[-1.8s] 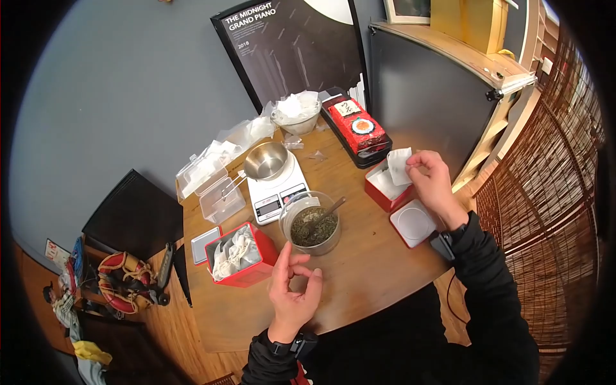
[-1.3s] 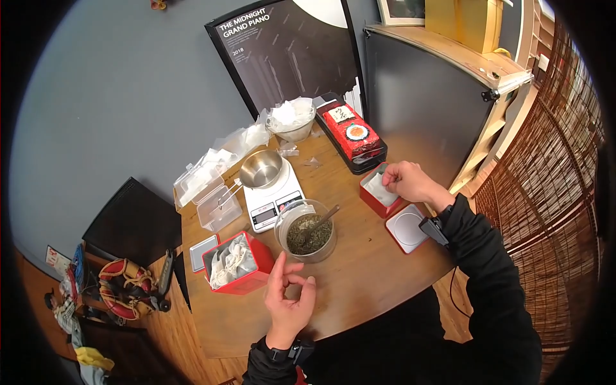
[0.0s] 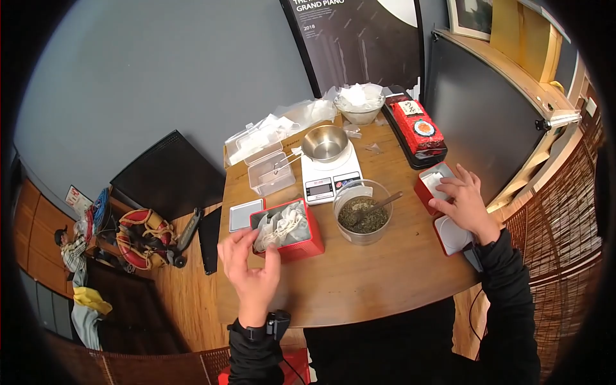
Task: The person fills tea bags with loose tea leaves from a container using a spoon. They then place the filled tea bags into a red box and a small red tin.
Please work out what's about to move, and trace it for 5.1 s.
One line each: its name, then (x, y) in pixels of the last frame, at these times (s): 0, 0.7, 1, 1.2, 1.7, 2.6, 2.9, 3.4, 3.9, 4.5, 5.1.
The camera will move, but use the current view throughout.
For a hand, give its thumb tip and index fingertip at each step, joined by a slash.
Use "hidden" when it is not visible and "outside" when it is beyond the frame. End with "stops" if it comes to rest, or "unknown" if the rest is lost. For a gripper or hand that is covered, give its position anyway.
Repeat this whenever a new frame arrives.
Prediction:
white tea bag: hidden hidden hidden hidden (277, 212) (302, 214) (305, 202) (308, 202) (313, 205) (339, 214) (369, 201)
left hand: (267, 249)/(257, 233) (287, 232)/(281, 223) (290, 222)/(285, 214) (286, 220)/(284, 214) (280, 209)/(280, 204) (284, 203)/(284, 199) (298, 217)/(287, 168) (300, 212)/(289, 194) (304, 211)/(301, 203) (329, 212)/(330, 214) (343, 210)/(347, 194)
right hand: (433, 203)/(440, 191) (394, 247)/(395, 242) (339, 228)/(341, 224) (324, 216)/(324, 211) (320, 218)/(319, 210) (311, 226)/(306, 203) (318, 214)/(311, 198) (322, 215)/(319, 193) (325, 216)/(321, 194) (359, 233)/(354, 212) (388, 214)/(385, 200)

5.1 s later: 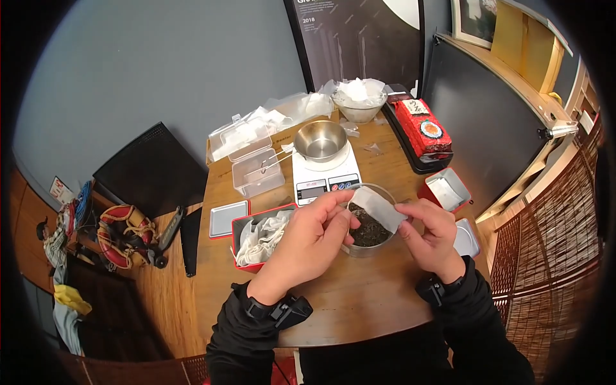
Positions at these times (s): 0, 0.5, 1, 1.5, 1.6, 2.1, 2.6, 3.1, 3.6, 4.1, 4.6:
white tea bag: (377, 208) (376, 216) (376, 220) (376, 225) (377, 224) (376, 219) (377, 221) (383, 212) (379, 213) (427, 178) (446, 191)
left hand: (346, 218)/(351, 199) (339, 222)/(347, 197) (356, 231)/(361, 219) (360, 232)/(364, 219) (362, 232)/(365, 223) (361, 227)/(363, 220) (359, 226)/(364, 219) (354, 228)/(360, 205) (342, 224)/(350, 200) (347, 222)/(350, 200) (352, 225)/(349, 205)
right hand: (398, 223)/(398, 207) (391, 219)/(393, 209) (390, 220)/(391, 214) (387, 224)/(386, 217) (386, 224)/(386, 215) (388, 224)/(388, 216) (391, 229)/(387, 217) (397, 215)/(396, 217) (396, 213)/(398, 211) (435, 186)/(436, 182) (463, 184)/(463, 185)

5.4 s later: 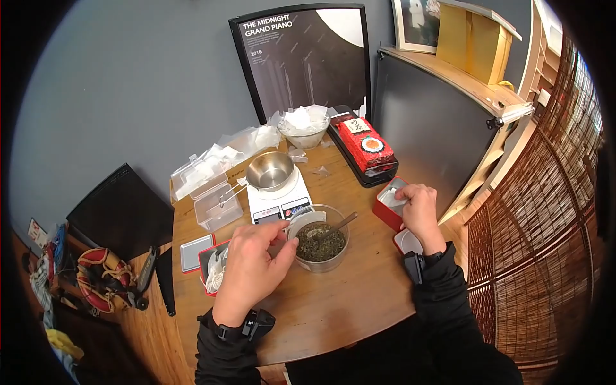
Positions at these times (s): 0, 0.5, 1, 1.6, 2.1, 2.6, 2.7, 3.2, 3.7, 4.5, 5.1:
white tea bag: hidden hidden hidden hidden hidden (233, 251) (235, 251) (226, 237) (305, 274) (323, 247) (320, 247)
left hand: (293, 242)/(286, 228) (283, 240)/(277, 224) (282, 240)/(274, 223) (273, 236)/(264, 222) (207, 245)/(204, 238) (227, 262)/(227, 247) (228, 258)/(228, 247) (213, 232)/(211, 234) (287, 275)/(293, 264) (322, 266)/(320, 238) (311, 257)/(310, 246)
right hand: (409, 201)/(399, 198) (408, 199)/(401, 200) (411, 195)/(404, 194) (404, 200)/(401, 206) (406, 194)/(403, 200) (403, 198)/(399, 204) (403, 197)/(400, 202) (407, 191)/(404, 188) (312, 282)/(299, 245) (319, 263)/(333, 240) (315, 261)/(327, 238)

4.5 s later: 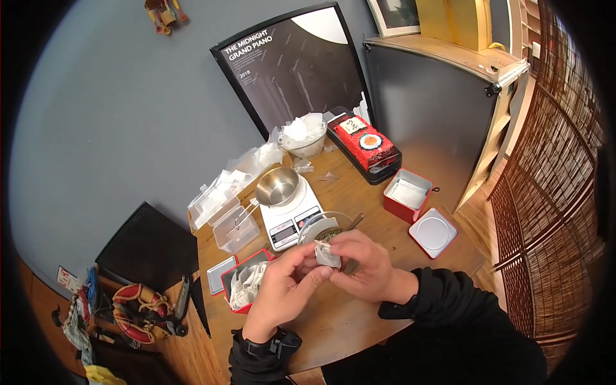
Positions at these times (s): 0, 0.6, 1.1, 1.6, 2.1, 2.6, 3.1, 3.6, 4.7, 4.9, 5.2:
white tea bag: (327, 255) (326, 255) (318, 257) (316, 259) (316, 264) (315, 266) (315, 264) (315, 262) (315, 256) (313, 247) (313, 247)
left hand: (329, 273)/(324, 246) (319, 265)/(318, 255) (310, 255)/(312, 252) (307, 256)/(310, 257) (309, 257)/(313, 259) (308, 256)/(314, 260) (306, 253)/(313, 255) (305, 249)/(312, 250) (322, 267)/(313, 238) (311, 259)/(309, 246) (308, 258)/(308, 244)
right hand: (326, 270)/(332, 248) (324, 269)/(329, 246) (325, 272)/(324, 243) (330, 260)/(330, 247) (329, 263)/(329, 250) (330, 264)/(330, 256) (330, 263)/(331, 249) (330, 263)/(330, 253) (333, 254)/(334, 247) (334, 254)/(335, 246) (331, 258)/(333, 243)

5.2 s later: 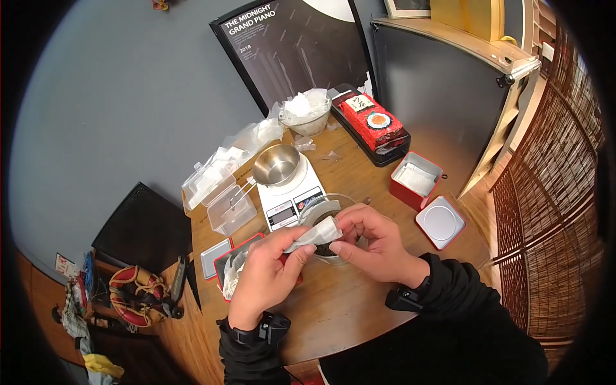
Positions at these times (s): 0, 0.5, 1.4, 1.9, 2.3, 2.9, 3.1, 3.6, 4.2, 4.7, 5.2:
left hand: (309, 247)/(309, 231) (312, 253)/(309, 232) (300, 243)/(295, 228) (303, 235)/(302, 228) (302, 233)/(305, 222) (305, 236)/(305, 234) (305, 234)/(304, 229) (306, 234)/(308, 231) (312, 240)/(313, 233) (301, 231)/(301, 227) (302, 231)/(302, 223)
right hand: (335, 247)/(338, 230) (334, 244)/(333, 237) (358, 209)/(354, 211) (355, 212)/(355, 213) (355, 213)/(355, 213) (346, 227)/(349, 220) (330, 257)/(330, 242) (321, 255)/(322, 246) (331, 239)/(327, 223) (334, 247)/(326, 219) (335, 244)/(331, 230)

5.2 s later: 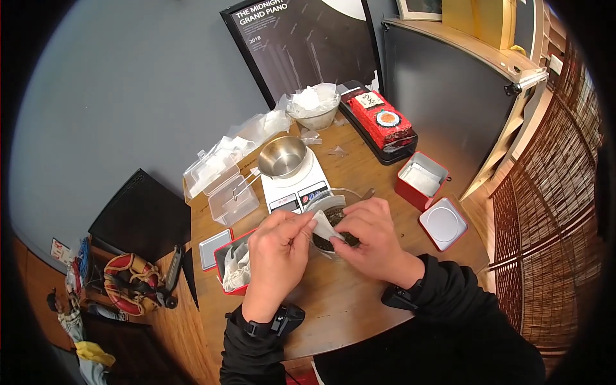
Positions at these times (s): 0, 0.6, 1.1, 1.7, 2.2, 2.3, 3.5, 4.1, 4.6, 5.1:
white tea bag: (325, 227) (330, 226) (329, 230) (332, 228) (411, 160) (419, 158) (423, 175) stops
white tea bag: hidden hidden hidden hidden hidden hidden hidden (240, 257) (250, 250) (240, 239)
left hand: (309, 224)/(310, 216) (318, 231)/(317, 223) (317, 231)/(317, 223) (317, 231)/(317, 221) (322, 235)/(319, 206) (322, 234)/(319, 206) (286, 224)/(277, 203) (229, 256)/(228, 250) (252, 247)/(247, 238) (222, 235)/(219, 227)
right hand: (340, 239)/(338, 224) (337, 240)/(347, 236) (340, 241)/(339, 222) (343, 233)/(344, 219) (416, 170)/(415, 161) (426, 164)/(422, 159) (451, 169)/(439, 167) (440, 169)/(435, 166) (358, 219)/(353, 215) (285, 246)/(280, 236)

